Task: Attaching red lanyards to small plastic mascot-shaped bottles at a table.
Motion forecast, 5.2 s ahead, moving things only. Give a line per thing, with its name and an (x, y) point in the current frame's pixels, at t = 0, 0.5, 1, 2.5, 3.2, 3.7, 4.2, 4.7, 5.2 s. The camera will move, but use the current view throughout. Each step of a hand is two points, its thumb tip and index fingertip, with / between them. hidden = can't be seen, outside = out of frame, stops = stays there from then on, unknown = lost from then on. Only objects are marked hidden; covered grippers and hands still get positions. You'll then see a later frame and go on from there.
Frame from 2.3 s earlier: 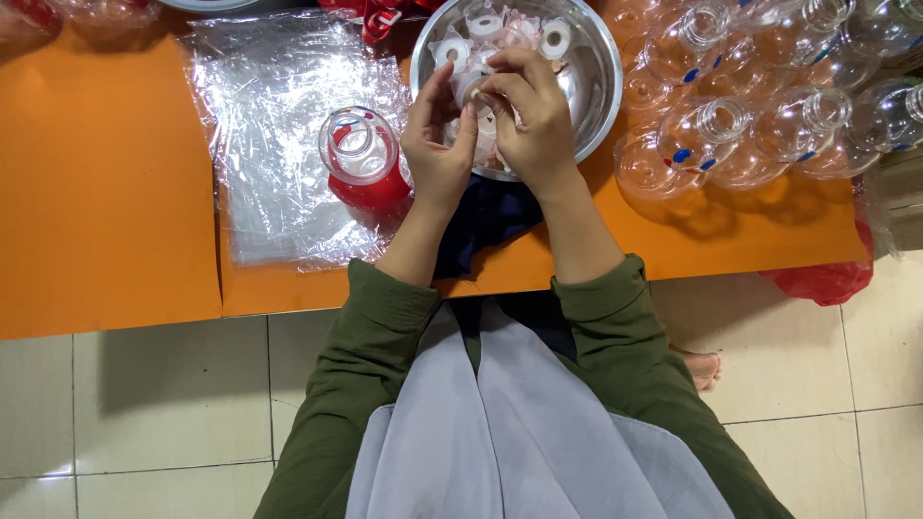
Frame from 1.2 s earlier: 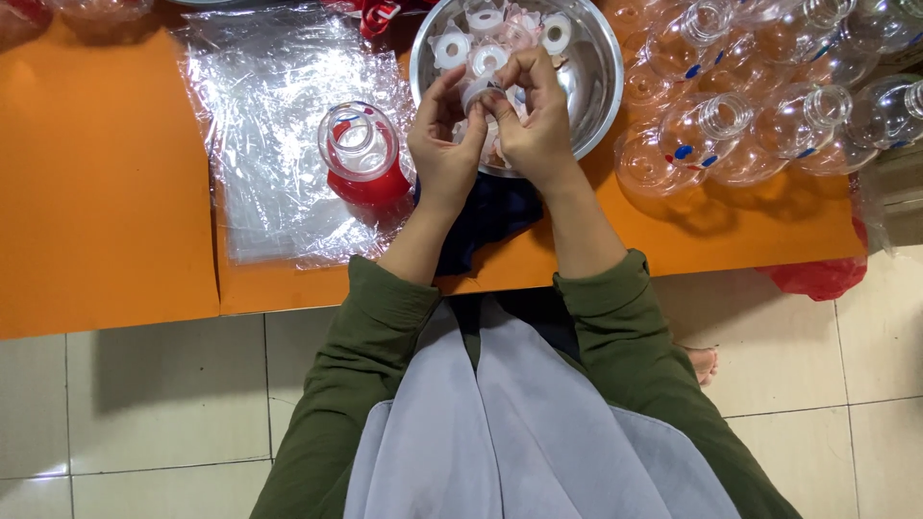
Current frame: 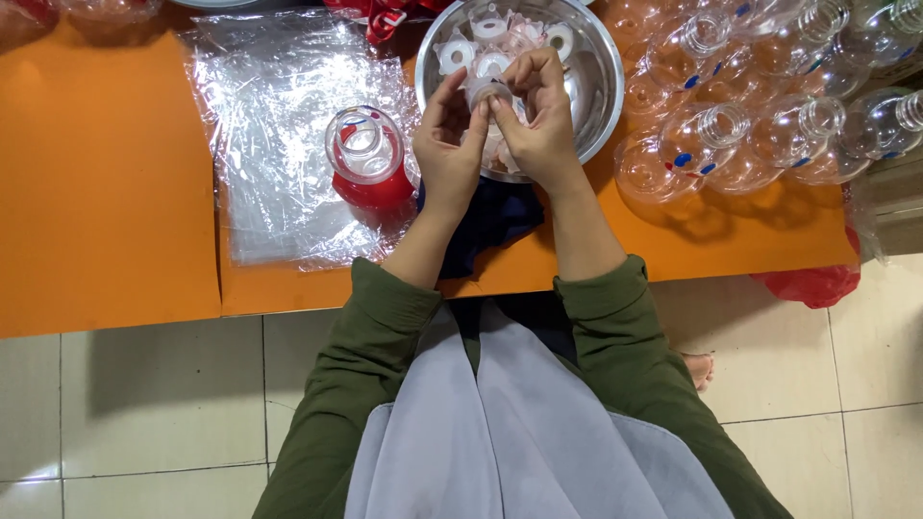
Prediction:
white plastic bottle stopper: (487, 95) (484, 95) (485, 94) (463, 108) (463, 117) (505, 93) (382, 118) (364, 132) (373, 136)
left hand: (487, 108)/(464, 71) (483, 107)/(461, 74) (484, 109)/(458, 72) (472, 105)/(491, 78) (461, 112)/(471, 92) (469, 126)/(466, 96) (396, 134)/(310, 80) (402, 145)/(351, 104) (408, 151)/(356, 112)
right hand: (495, 96)/(518, 85) (490, 97)/(518, 76) (490, 102)/(510, 77) (539, 87)/(514, 58) (483, 163)/(477, 61) (494, 114)/(523, 45) (370, 141)/(360, 86) (359, 156)/(335, 106) (366, 156)/(351, 109)

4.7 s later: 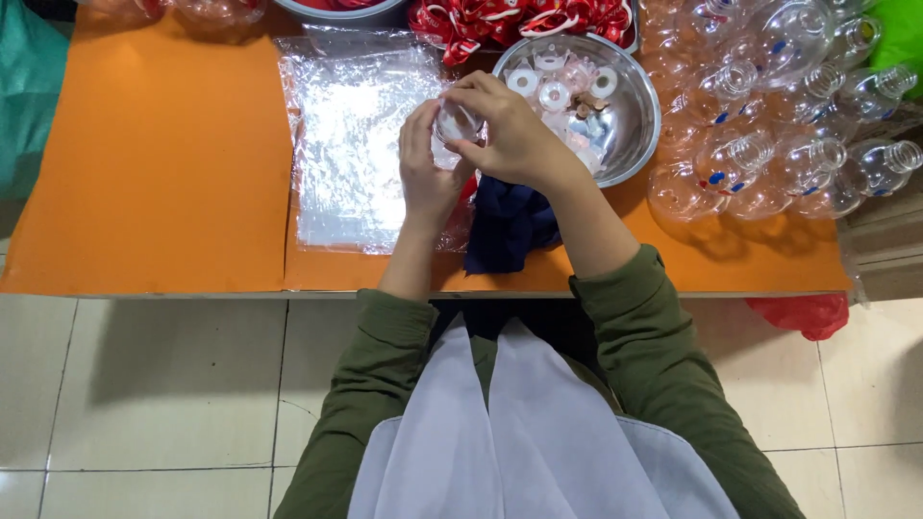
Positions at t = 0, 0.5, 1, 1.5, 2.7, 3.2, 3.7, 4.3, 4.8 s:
left hand: (478, 141)/(442, 102) (481, 148)/(442, 110) (479, 149)/(428, 113) (473, 143)/(441, 108) (473, 138)/(441, 107) (458, 138)/(418, 107) (465, 144)/(435, 111) (444, 123)/(440, 116) (437, 115)/(436, 105)
right hand: (448, 142)/(438, 97) (448, 146)/(442, 106) (441, 151)/(434, 113) (439, 139)/(442, 92) (443, 143)/(464, 78) (438, 141)/(447, 90) (436, 148)/(455, 87) (457, 109)/(454, 96) (458, 103)/(455, 109)

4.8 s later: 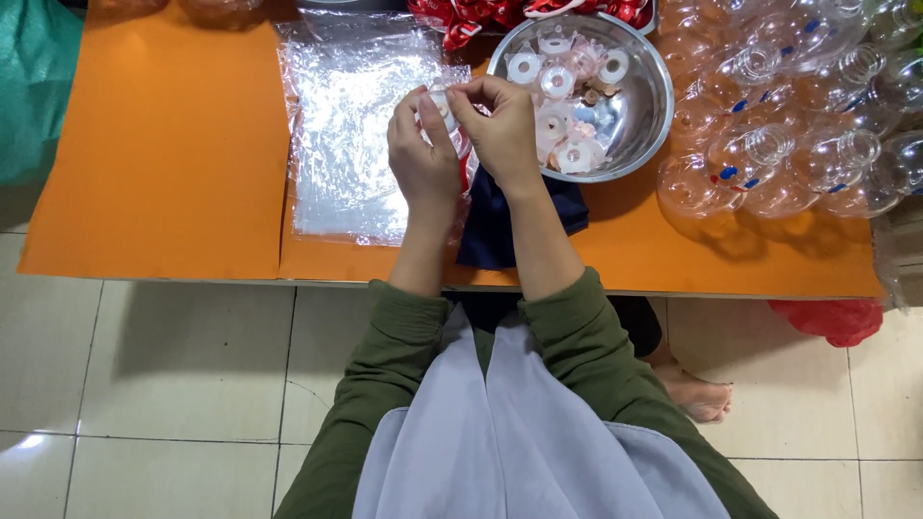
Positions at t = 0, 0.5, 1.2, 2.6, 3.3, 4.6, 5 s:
left hand: (426, 104)/(429, 93) (424, 110)/(431, 95) (422, 95)/(439, 95) (387, 87)/(412, 88) (406, 105)/(419, 86) (444, 151)/(462, 149) (564, 77)/(565, 72)
right hand: (448, 91)/(446, 97) (444, 90)/(451, 107) (448, 86)/(458, 106) (425, 144)/(446, 74) (431, 159)/(462, 98) (517, 130)/(521, 104) (580, 77)/(585, 59)

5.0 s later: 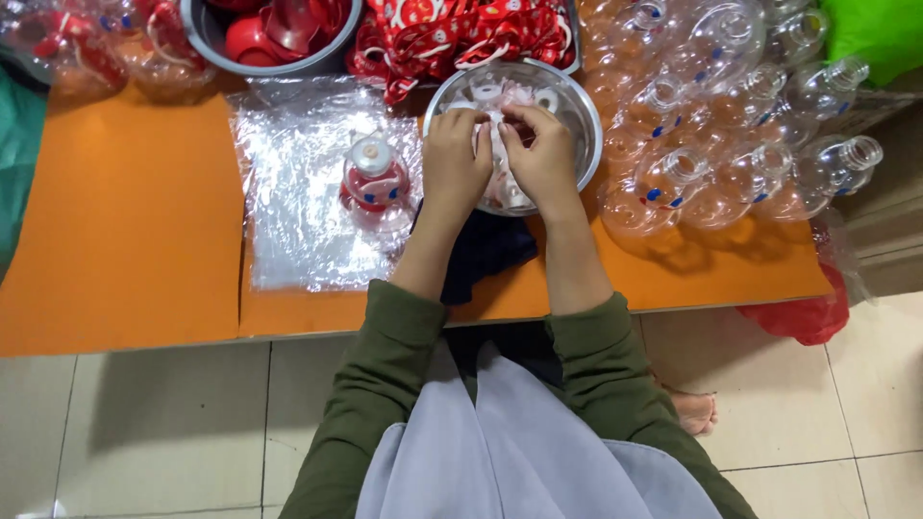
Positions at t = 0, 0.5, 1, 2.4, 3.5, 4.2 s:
red lanyard with white ring: hidden hidden hidden (494, 66) (528, 51) (445, 92)
left hand: (485, 125)/(486, 120) (508, 108)/(493, 91) (494, 107)/(485, 95) (467, 90)/(477, 63) (489, 87)/(468, 26) (447, 105)/(474, 95)
right hand: (499, 123)/(500, 107) (552, 94)/(533, 69) (522, 71)/(524, 80) (525, 32)/(508, 30) (556, 40)/(558, 24) (530, 44)/(526, 63)

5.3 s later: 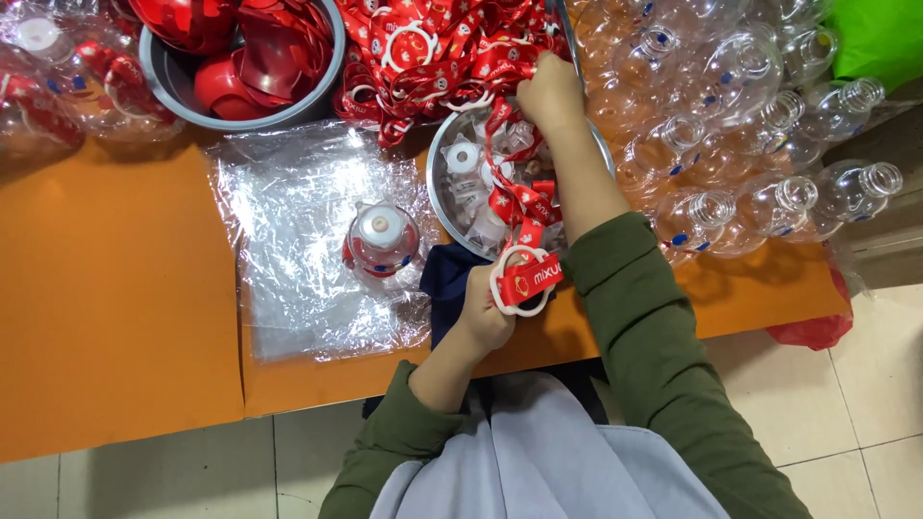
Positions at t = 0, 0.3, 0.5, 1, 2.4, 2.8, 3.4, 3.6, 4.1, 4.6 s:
red lanyard with white ring: (529, 271) (536, 277) (541, 298) (548, 351) (554, 336) (560, 337) (564, 333) (565, 329) (551, 303) (475, 311)
tangled red lanyard with white ring: (505, 123) (531, 109) (531, 85) (507, 131) (521, 118) (490, 79) (481, 93) (495, 78) (472, 85) hidden
left hand: (534, 286)/(547, 283) (537, 301)/(547, 299) (549, 319)/(562, 307) (565, 351)/(573, 366) (567, 344)/(571, 345) (572, 344)/(580, 344) (579, 341)/(589, 343) (578, 344)/(589, 339) (553, 295)/(577, 303) (462, 310)/(501, 326)
right hand: (535, 86)/(536, 77) (531, 59)/(531, 53) (513, 11)/(518, 28) (492, 99)/(544, 124) (527, 90)/(526, 61) (493, 22)/(496, 12) (493, 96)/(485, 83) (509, 40)/(497, 14) (489, 100)/(502, 60) (523, 292)/(487, 264)

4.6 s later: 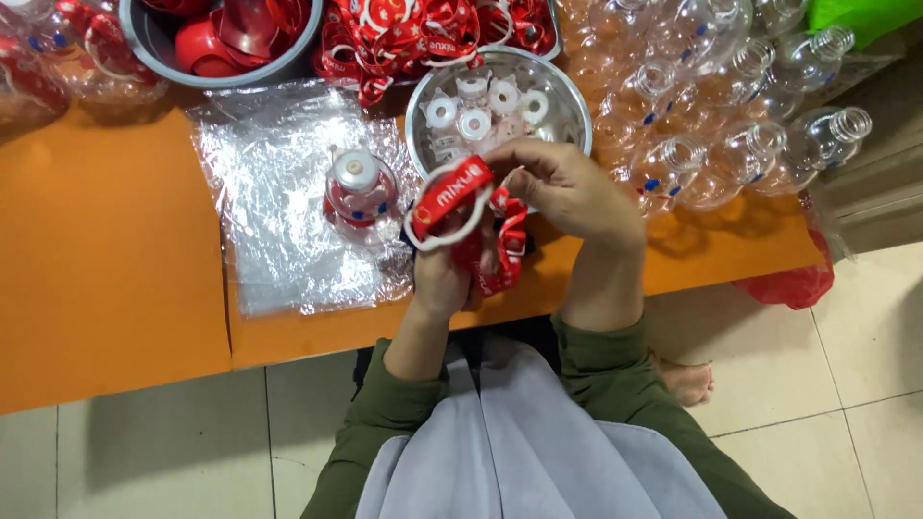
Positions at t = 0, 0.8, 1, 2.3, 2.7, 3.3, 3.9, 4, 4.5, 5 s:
red lanyard with white ring: (461, 206) (477, 256) (493, 258) (431, 220) (452, 216) (447, 212) (455, 208) (443, 208) (414, 207) (426, 207)
left hand: (450, 209)/(488, 230) (484, 310)/(501, 342) (476, 343)/(482, 363) (417, 210)/(430, 204) (454, 227)/(469, 217) (450, 233)/(467, 235) (438, 223)/(422, 182) (451, 234)/(428, 175) (384, 204)/(387, 171) (392, 206)/(398, 175)
right hand: (504, 175)/(472, 158) (504, 217)/(502, 206) (546, 168)/(538, 162) (459, 177)/(451, 165) (472, 163)/(475, 176) (473, 171)/(477, 181) (481, 167)/(485, 173) (460, 186)/(462, 184) (439, 225)/(423, 214) (426, 237)/(451, 178)

